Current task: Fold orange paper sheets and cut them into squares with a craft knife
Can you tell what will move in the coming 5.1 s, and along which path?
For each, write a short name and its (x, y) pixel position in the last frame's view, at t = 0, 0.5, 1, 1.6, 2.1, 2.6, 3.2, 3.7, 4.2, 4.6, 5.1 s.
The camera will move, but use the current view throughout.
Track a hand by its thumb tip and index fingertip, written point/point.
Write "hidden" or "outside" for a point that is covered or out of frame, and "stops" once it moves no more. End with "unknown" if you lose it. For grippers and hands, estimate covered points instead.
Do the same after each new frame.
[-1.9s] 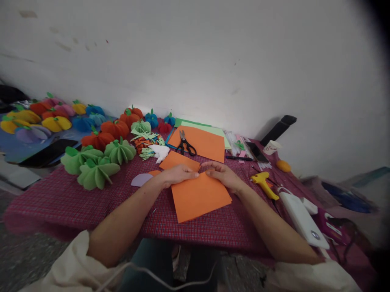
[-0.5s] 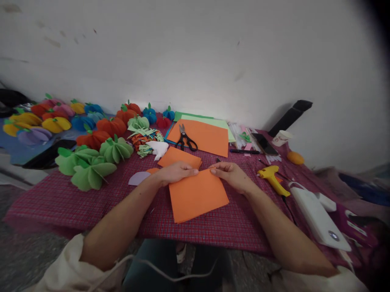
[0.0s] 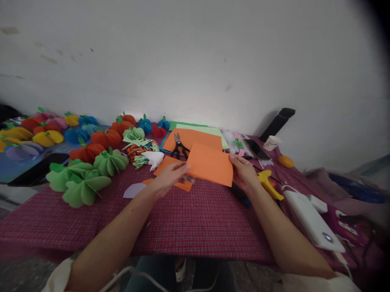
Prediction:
folded orange paper sheets: (210, 164) (203, 187) (203, 184) (203, 185) (203, 185) (203, 186) (203, 185) (199, 177) (200, 177) (197, 173) (195, 172)
left hand: (191, 166)/(195, 168) (194, 174)/(195, 173) (194, 169)/(187, 163) (195, 169)/(195, 174) (195, 169)/(194, 175) (194, 170)/(193, 175) (201, 176)/(201, 177) (196, 170)/(197, 172) (198, 175)/(199, 175) (195, 171)/(196, 169) (194, 170)/(195, 169)
right hand: (229, 157)/(227, 156) (221, 168)/(212, 171) (218, 166)/(211, 170) (217, 167)/(210, 170) (221, 164)/(215, 171) (222, 163)/(216, 170) (221, 163)/(220, 174) (214, 169)/(208, 175) (214, 169)/(212, 178) (211, 174)/(206, 179) (209, 177)/(208, 184)

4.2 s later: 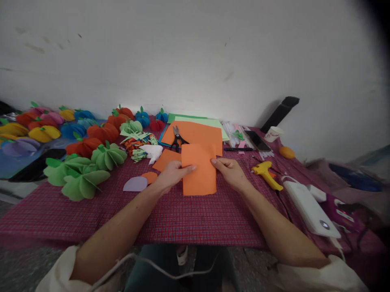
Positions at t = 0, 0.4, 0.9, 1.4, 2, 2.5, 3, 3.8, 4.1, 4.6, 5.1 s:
folded orange paper sheets: (199, 170) (195, 166) (194, 164) (192, 162) (192, 164) (192, 163) (193, 207) (190, 193) (189, 191) stops
left hand: (196, 167)/(197, 167) (193, 164)/(195, 162) (192, 162)/(194, 162) (190, 160)/(190, 159) (186, 157)/(187, 158) (183, 154)/(184, 152) (190, 176)/(193, 179) (190, 178)/(193, 178) (192, 172)/(187, 181) stops
right hand: (212, 161)/(210, 170) (209, 166)/(204, 171) (208, 169)/(207, 176) unknown

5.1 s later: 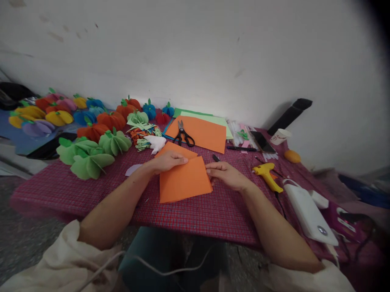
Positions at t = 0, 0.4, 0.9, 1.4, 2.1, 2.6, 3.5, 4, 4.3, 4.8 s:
folded orange paper sheets: (185, 180) (185, 184) (185, 185) (185, 184) (186, 188) (185, 186) (190, 185) (192, 183) (188, 186) (189, 188)
left hand: (190, 162)/(186, 169) (191, 167)/(187, 174) (195, 166)/(199, 170) (196, 165)/(193, 172) (197, 166)/(198, 170) (198, 168)/(201, 170) (199, 164)/(196, 170) (197, 164)/(192, 172) (188, 172)/(185, 171) (194, 177)/(201, 167)
right hand: (206, 173)/(199, 172) (204, 168)/(201, 158) (207, 167)/(203, 164) (208, 165)/(205, 164) (207, 170)/(201, 167) (207, 168)/(204, 166) (201, 166)/(204, 170) (207, 160)/(211, 168) (204, 167)/(208, 174) (205, 170)/(210, 178)

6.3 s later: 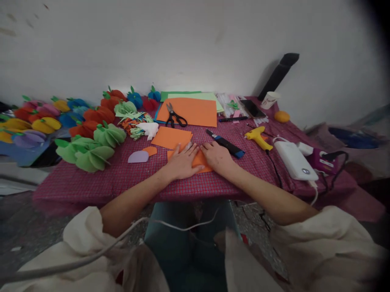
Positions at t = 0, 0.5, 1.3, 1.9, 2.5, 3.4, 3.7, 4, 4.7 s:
folded orange paper sheets: (190, 160) (188, 162) (190, 159) (186, 161) (189, 156) (190, 162) (193, 166) (197, 162) (199, 164)
left hand: (203, 168)/(199, 149) (177, 175)/(169, 155) (196, 167)/(197, 152) (186, 173)/(178, 154) (186, 166)/(187, 152) (179, 177)/(186, 172) (178, 177)/(182, 164) (176, 173)/(177, 159) (202, 183)/(204, 170)
right hand: (206, 154)/(202, 150) (207, 152)/(202, 152) (186, 162)/(191, 147) (193, 162)/(197, 149) (181, 165)/(185, 150) (194, 151)/(196, 147) (200, 153)/(202, 154) (211, 159)/(206, 158) (231, 153)/(230, 147)

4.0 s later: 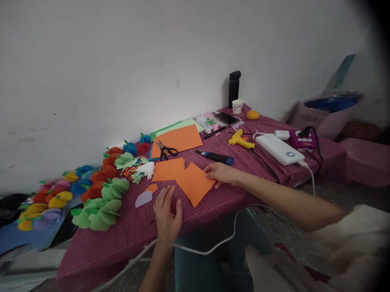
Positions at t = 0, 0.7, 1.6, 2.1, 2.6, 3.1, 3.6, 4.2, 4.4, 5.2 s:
black and blue craft knife: (216, 157) (215, 158) (250, 192) (241, 190) (238, 191) (237, 189) (236, 186) (233, 185) (234, 184) (229, 181)
left hand: (178, 201)/(175, 187) (205, 201)/(204, 188) (202, 197)/(201, 187) (205, 189)/(204, 179) (215, 195)/(209, 177) unknown
right hand: (205, 176)/(202, 177) (222, 164)/(219, 158) (264, 201)/(246, 186) (253, 200)/(238, 185) (248, 199)/(234, 185) (248, 197)/(233, 183) (246, 194)/(233, 182) (243, 192)/(229, 180) (244, 191)/(230, 180) (238, 188)/(225, 177)

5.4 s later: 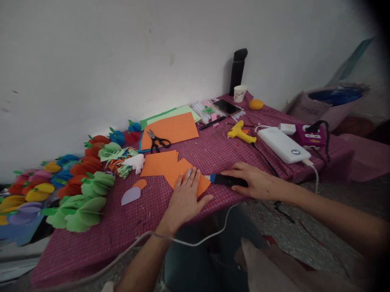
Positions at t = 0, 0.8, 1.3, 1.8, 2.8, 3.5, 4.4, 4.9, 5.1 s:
black and blue craft knife: (225, 180) (227, 178) (225, 177) (223, 175) (215, 172) (215, 171) (208, 166) (207, 164) (206, 164)
left hand: (211, 197)/(201, 171) (198, 180)/(191, 165) unknown
right hand: (234, 187)/(221, 174) (236, 186)/(223, 173) (233, 184)/(221, 172) (230, 182)/(219, 170) (222, 177)/(212, 166) (222, 177)/(212, 166) (214, 172)/(205, 161) (213, 170)/(205, 160) (212, 168)/(205, 158)

